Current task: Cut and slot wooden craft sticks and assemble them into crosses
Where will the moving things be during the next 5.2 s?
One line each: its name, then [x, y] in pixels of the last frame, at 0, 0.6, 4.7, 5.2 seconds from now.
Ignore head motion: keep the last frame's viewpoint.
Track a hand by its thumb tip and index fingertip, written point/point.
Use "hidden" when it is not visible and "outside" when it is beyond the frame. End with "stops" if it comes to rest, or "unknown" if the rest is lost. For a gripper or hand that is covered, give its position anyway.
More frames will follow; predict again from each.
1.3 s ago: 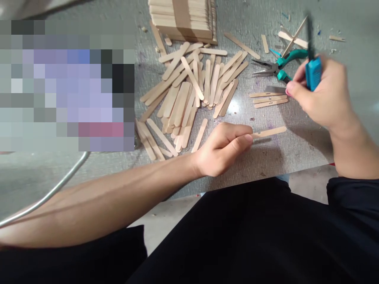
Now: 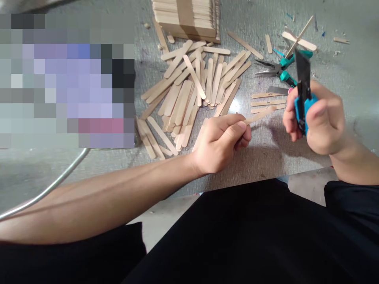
blue utility knife with black blade: [304, 99] [263, 133] hidden [267, 128]
left hand: [246, 122]/[243, 145] [246, 124]/[246, 142] [244, 127]/[244, 146] [250, 131]/[251, 140]
right hand: [314, 98]/[291, 112] [256, 147]/[256, 146] unknown

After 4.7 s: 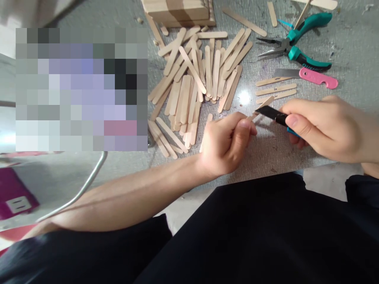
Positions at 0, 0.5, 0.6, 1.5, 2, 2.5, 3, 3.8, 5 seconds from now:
blue utility knife with black blade: hidden [276, 118] [275, 118] [272, 119] [272, 120] [270, 119] [269, 111] [265, 119] [269, 115]
notched wooden craft stick: [258, 111] [262, 113] [262, 113] [263, 116] [261, 110] [262, 123] [262, 104] [258, 106] [261, 107]
left hand: [248, 119]/[250, 139] [256, 123]/[258, 132] [256, 123]/[258, 133] [258, 127]/[255, 134] [254, 124]/[253, 132] [260, 129]/[256, 138] [254, 115]/[256, 130] [252, 120]/[254, 130] [252, 121]/[253, 128]

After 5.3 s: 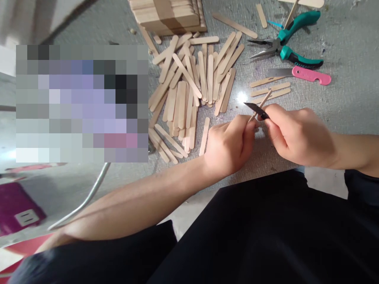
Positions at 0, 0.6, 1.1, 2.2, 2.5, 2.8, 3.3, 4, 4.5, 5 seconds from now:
blue utility knife with black blade: [263, 114] [263, 115] [262, 115] [268, 113] [267, 112] [267, 112] [268, 113] [267, 113] [280, 116] [279, 112]
notched wooden craft stick: [258, 109] [255, 107] [261, 110] [253, 101] [250, 101] [251, 102] [254, 100] [252, 102] [251, 102] [251, 116]
left hand: [251, 125]/[252, 130] [248, 121]/[251, 128] [256, 125]/[255, 132] [246, 116]/[253, 127] [243, 114]/[254, 121] [248, 113]/[253, 120] [246, 115]/[252, 120] [246, 113]/[252, 120] [243, 105]/[247, 130] [244, 115]/[248, 115]
right hand: [269, 122]/[262, 122] [276, 124]/[270, 126] [270, 124]/[266, 125] [269, 122]/[270, 129] [272, 123]/[270, 127] [275, 125]/[273, 127] [270, 120]/[278, 133] [272, 125]/[274, 132] [268, 120]/[263, 108] [277, 116]/[285, 121]

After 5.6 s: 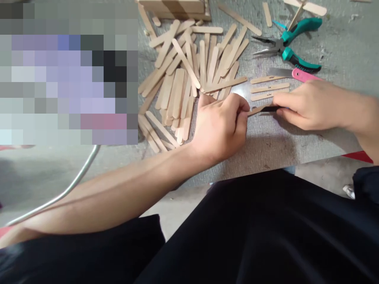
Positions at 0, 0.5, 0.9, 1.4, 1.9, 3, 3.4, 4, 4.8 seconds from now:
blue utility knife with black blade: [274, 108] [269, 119] [266, 120] [270, 121] [270, 118] [263, 118] stops
notched wooden craft stick: [252, 112] [255, 119] [253, 119] [255, 121] [254, 112] [253, 117] stops
left hand: [240, 114]/[243, 114] [240, 118]/[242, 121] [241, 118]/[244, 120] [246, 123]/[248, 120] [241, 114]/[250, 114] [242, 116]/[247, 118] [244, 116]/[247, 118] [241, 114]/[246, 118] [240, 115]/[247, 120]
right hand: [277, 112]/[278, 116] [282, 112]/[284, 122] [278, 114]/[282, 122] [278, 114]/[280, 120] [278, 116]/[282, 121] [275, 113]/[277, 120] [275, 114]/[278, 120] [283, 115]/[277, 120] [286, 114]/[278, 122]

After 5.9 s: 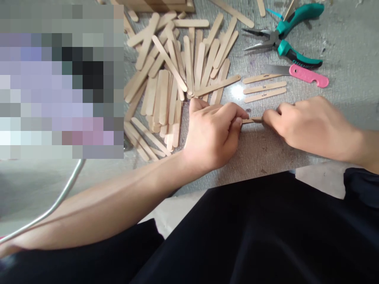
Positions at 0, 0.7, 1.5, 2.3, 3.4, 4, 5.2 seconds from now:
blue utility knife with black blade: [261, 121] [260, 123] [265, 117] [260, 110] [256, 113] stops
notched wooden craft stick: [248, 121] [249, 123] [251, 116] [249, 110] [247, 111] [250, 109] [251, 108]
left hand: [236, 120]/[243, 123] [243, 124]/[243, 123] [239, 119]/[244, 120] [236, 116]/[245, 111] [239, 118]/[245, 112] [242, 119]/[243, 116] [242, 120]/[243, 120]
right hand: [291, 115]/[279, 124] [287, 116]/[282, 124] [280, 108]/[279, 116] [270, 117]/[268, 114] [265, 118]/[262, 117] [272, 118]/[265, 120] [273, 119]/[265, 121]

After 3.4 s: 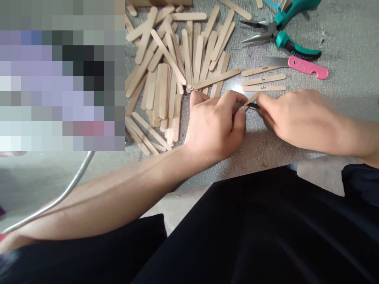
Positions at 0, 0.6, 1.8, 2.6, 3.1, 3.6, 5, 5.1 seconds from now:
blue utility knife with black blade: [255, 106] [254, 108] [253, 108] [253, 107] [253, 107] [272, 97] [263, 116] [263, 116]
left hand: [238, 111]/[244, 105] [241, 113]/[242, 110] [242, 113]/[242, 114] [244, 112]/[242, 110] [243, 111]/[242, 109] [245, 116]/[243, 109] [239, 117]/[248, 104] [239, 117]/[248, 105]
right hand: [264, 110]/[261, 110] [272, 111]/[265, 114] [272, 112]/[264, 115] [266, 115]/[262, 115] [267, 115]/[262, 115] [274, 101]/[276, 102] [268, 117]/[261, 122] [268, 117]/[260, 122]

